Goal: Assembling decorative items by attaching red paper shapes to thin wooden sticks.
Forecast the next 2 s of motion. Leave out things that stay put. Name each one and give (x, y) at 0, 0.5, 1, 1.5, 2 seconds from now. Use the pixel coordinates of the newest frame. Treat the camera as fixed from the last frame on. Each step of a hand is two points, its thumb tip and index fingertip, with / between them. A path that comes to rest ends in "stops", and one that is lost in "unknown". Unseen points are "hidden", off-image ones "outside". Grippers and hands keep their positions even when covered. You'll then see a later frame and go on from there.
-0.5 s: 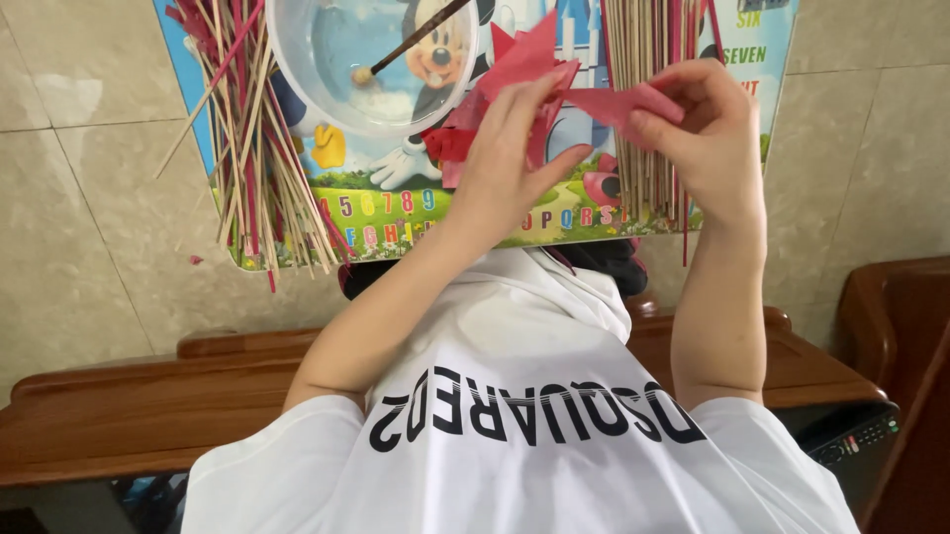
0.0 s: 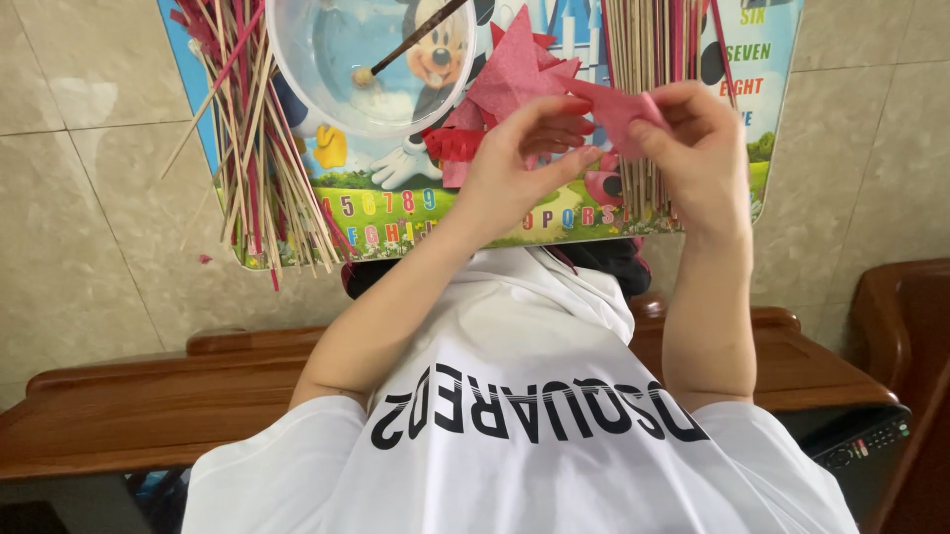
red paper triangle: (620, 114) (571, 171) (548, 106) (541, 86) (535, 89)
thin wooden stick: (721, 44) (721, 44) (721, 44) outside outside
left hand: (588, 157)/(581, 114) (559, 169)/(563, 89) (547, 137)/(549, 120) (535, 125)/(514, 66) (535, 112)/(518, 60)
right hand: (635, 127)/(642, 107) (589, 194)/(584, 166) (600, 130)/(610, 101) outside outside

